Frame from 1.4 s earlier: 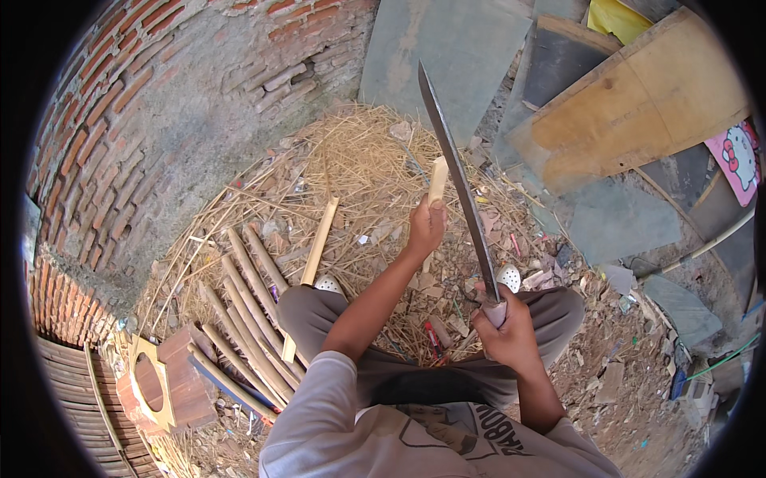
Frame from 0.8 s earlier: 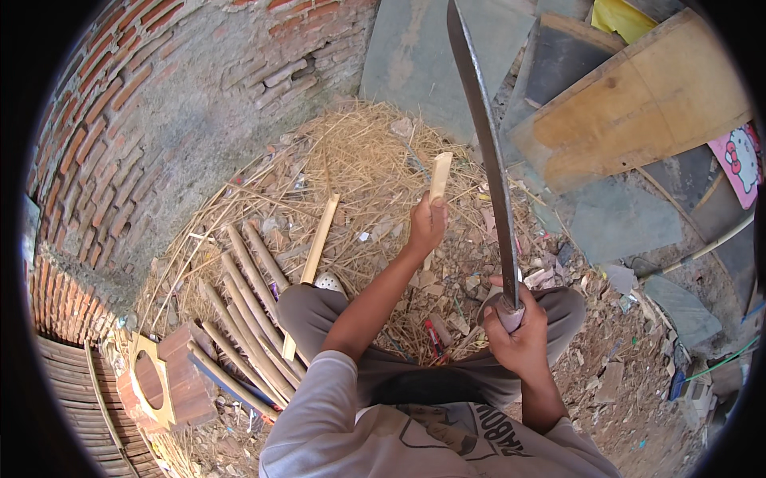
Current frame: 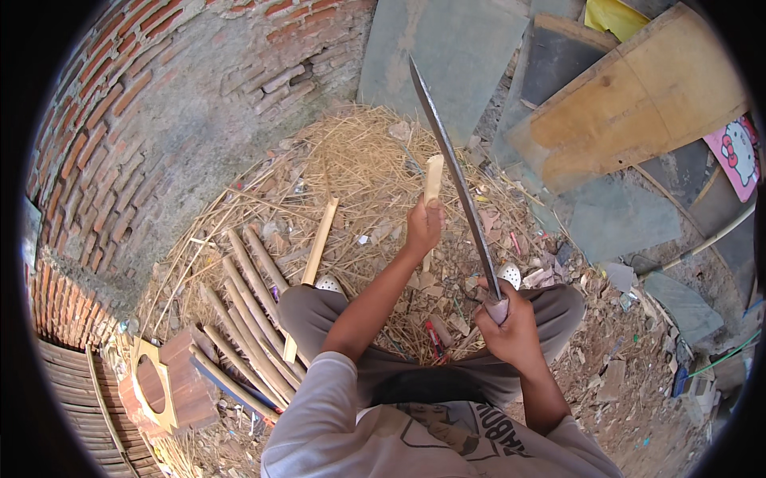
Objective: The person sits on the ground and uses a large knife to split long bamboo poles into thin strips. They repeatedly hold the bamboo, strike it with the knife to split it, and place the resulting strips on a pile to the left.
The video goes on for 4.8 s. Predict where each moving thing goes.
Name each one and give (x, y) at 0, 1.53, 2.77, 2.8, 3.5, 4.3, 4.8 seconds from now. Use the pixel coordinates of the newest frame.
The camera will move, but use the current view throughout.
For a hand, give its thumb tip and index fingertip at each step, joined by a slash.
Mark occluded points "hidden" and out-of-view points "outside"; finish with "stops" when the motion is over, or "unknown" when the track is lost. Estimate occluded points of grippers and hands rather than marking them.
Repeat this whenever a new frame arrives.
large machete knife: (464, 197) (471, 202) (512, 228) (513, 228) (497, 240) (450, 243) (449, 248)
narrow bamboo strip: (431, 206) (444, 211) (442, 223) (443, 224) (436, 234) (426, 225) (430, 231)
left hand: (434, 199)/(439, 206) (572, 69)/outside (489, 141)/(470, 99) (490, 141)/(471, 100) (475, 179)/(462, 122) (433, 171)/(424, 157) (433, 191)/(438, 176)
right hand: (481, 308)/(481, 284) (486, 306)/(488, 281) (560, 304)/(546, 288) (560, 305)/(547, 289) (536, 309)/(523, 292) (468, 325)/(470, 306) (472, 325)/(470, 306)

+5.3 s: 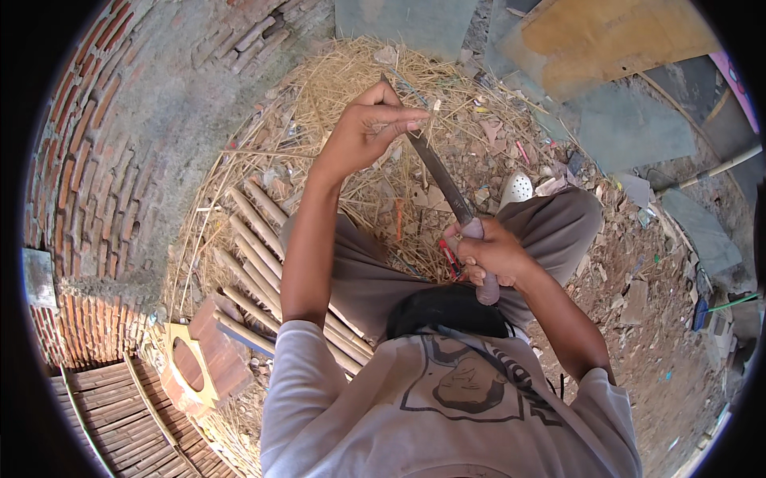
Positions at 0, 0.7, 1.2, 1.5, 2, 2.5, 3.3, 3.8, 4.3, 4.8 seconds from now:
large machete knife: (438, 173) (416, 153) (416, 146) (420, 147) (426, 173) (431, 187) (434, 192) (426, 187) (427, 191) (435, 203)
narrow bamboo strip: (416, 149) (401, 139) (401, 123) (402, 124) (398, 130) stops
left hand: (413, 127)/(425, 113) (403, 83)/(399, 87) (408, 80)/(410, 77) (406, 84)/(412, 76) (402, 100)/(415, 90) (391, 100)/(403, 93) (393, 103)/(408, 96) (400, 106)/(413, 99) (392, 96)/(405, 86) (402, 112)/(415, 103)
right hand: (457, 247)/(448, 234) (445, 216)/(447, 198) (446, 215)/(431, 202) (446, 217)/(435, 206) (446, 220)/(446, 215) (444, 221)/(447, 214) (443, 224)/(448, 224) (435, 231)/(439, 230) (436, 227)/(444, 223) (439, 233)/(444, 237)

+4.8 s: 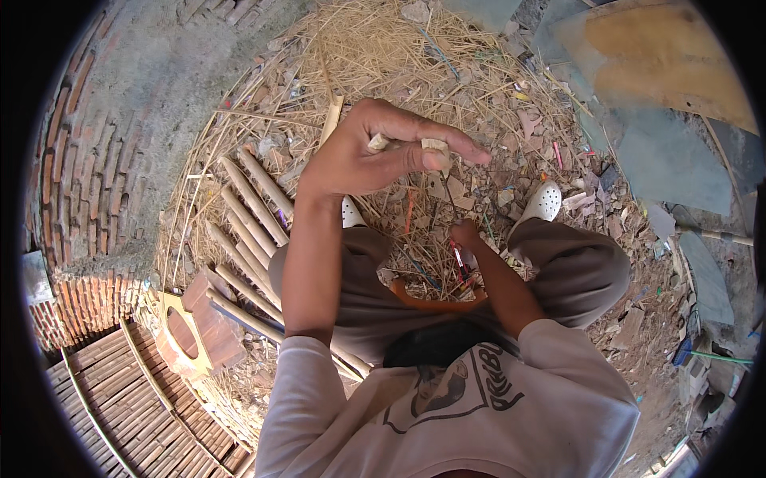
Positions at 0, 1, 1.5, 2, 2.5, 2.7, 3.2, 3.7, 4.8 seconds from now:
large machete knife: (450, 197) (441, 179) (391, 208) (487, 149) (461, 155) (469, 160) (468, 158) (480, 144) (528, 171)
narrow bamboo strip: (429, 155) (346, 67) (130, 194) (238, 349) (305, 379) (305, 379) (305, 379) hidden hidden
wide half-round bamboo piece: (329, 125) (329, 125) (329, 125) (329, 125) (329, 125) (329, 125) (290, 210) (323, 24) (454, 126)
left hand: (449, 172)/(472, 157) (101, 41)/outside (63, 354)/(60, 342) (286, 444)/(278, 441) (371, 408)/(380, 406) (353, 329)/(363, 328) (278, 270)/(282, 269) (249, 35)/(234, 21) (496, 141)/(496, 95)
right hand: (450, 231)/(455, 237) (470, 232)/(475, 225) (466, 260)/(458, 254) (496, 239)/(489, 229) (492, 241)/(487, 233) (493, 241)/(491, 234) (496, 245)/(493, 237) (486, 254)/(486, 241) (504, 328)/(518, 304)

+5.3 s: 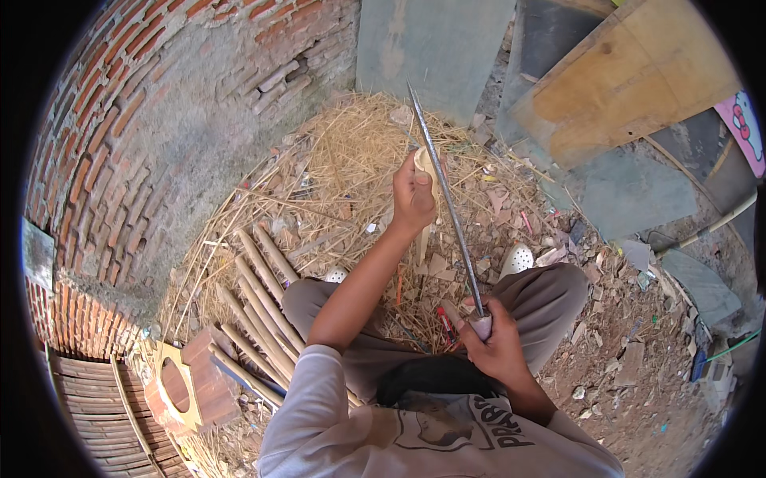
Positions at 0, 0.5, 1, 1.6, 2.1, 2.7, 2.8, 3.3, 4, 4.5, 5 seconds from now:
large machete knife: (451, 209) (455, 204) (453, 204) (463, 188) (476, 186) (485, 186) (489, 180) (450, 202) (461, 203) (458, 199) (449, 195)
wide half-round bamboo piece: (425, 201) (423, 198) (427, 198) (427, 197) (424, 195) (424, 196) (424, 197) (424, 196) (427, 204) (418, 209) (409, 214)
left hand: (420, 176)/(438, 164) (420, 173)/(436, 163) (422, 186)/(439, 177) (423, 192)/(441, 181) (420, 190)/(436, 177) (420, 190)/(438, 179) (422, 190)/(438, 179) (419, 195)/(433, 171) (537, 132)/(537, 52) (524, 125)/(496, 39) (541, 107)/(504, 31)
right hand: (460, 325)/(470, 306) (459, 325)/(467, 305) (462, 321)/(468, 300) (468, 321)/(478, 293) (465, 324)/(469, 298) (472, 319)/(479, 290) (473, 318)/(481, 289) (463, 313)/(468, 290) (478, 306)/(482, 279) (481, 316)/(479, 288) (486, 321)/(483, 294)

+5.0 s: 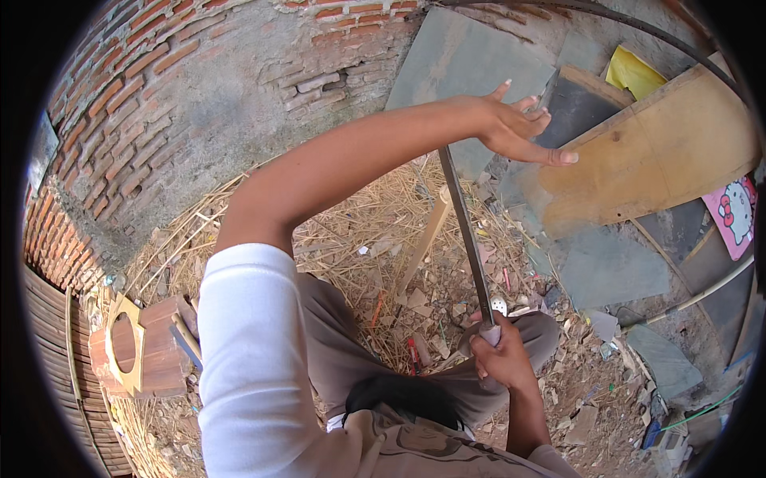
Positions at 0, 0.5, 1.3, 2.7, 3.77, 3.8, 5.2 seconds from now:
large machete knife: (466, 229) (480, 232) (470, 245) (434, 273) (418, 273) (418, 269) (407, 299)
wide half-round bamboo piece: (427, 237) (433, 237) (430, 237) (421, 250) (417, 232) (417, 231) (397, 219)
left hand: (561, 175)/(546, 112) (549, 188)/(534, 121) (567, 150)/(542, 50) (460, 209)/(460, 194) (449, 180)/(441, 163) (449, 179)/(439, 162) (421, 154)/(405, 141)
right hand: (473, 341)/(474, 320) (490, 338)/(489, 318) (485, 342)/(485, 323) (428, 342)/(432, 329) (414, 327)/(413, 320) (412, 327)/(413, 320) (407, 327)/(410, 332)

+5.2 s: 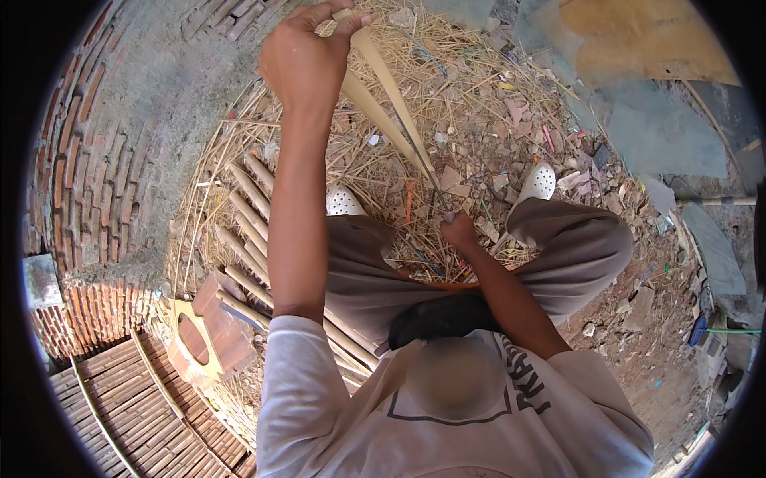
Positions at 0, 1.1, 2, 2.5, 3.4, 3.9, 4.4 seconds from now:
large machete knife: (436, 185) (439, 192) (430, 202) (426, 201) (431, 200) (447, 150) (442, 182)
wide half-round bamboo piece: (383, 105) (381, 113) (377, 116) (400, 106) (381, 105) (381, 43) (400, 78)
left hand: (367, 16)/(337, 8) (364, 30)/(338, 18) (368, 29)/(345, 13) (389, 175)/(374, 182) (408, 123)/(399, 105) (409, 27)/(390, 23) (433, 81)/(387, 44)
right hand: (444, 218)/(449, 222) (445, 225)/(449, 228) (437, 230)/(444, 234) (418, 233)/(422, 238) (437, 225)/(443, 231) (454, 191)/(464, 192) (446, 213)/(455, 211)

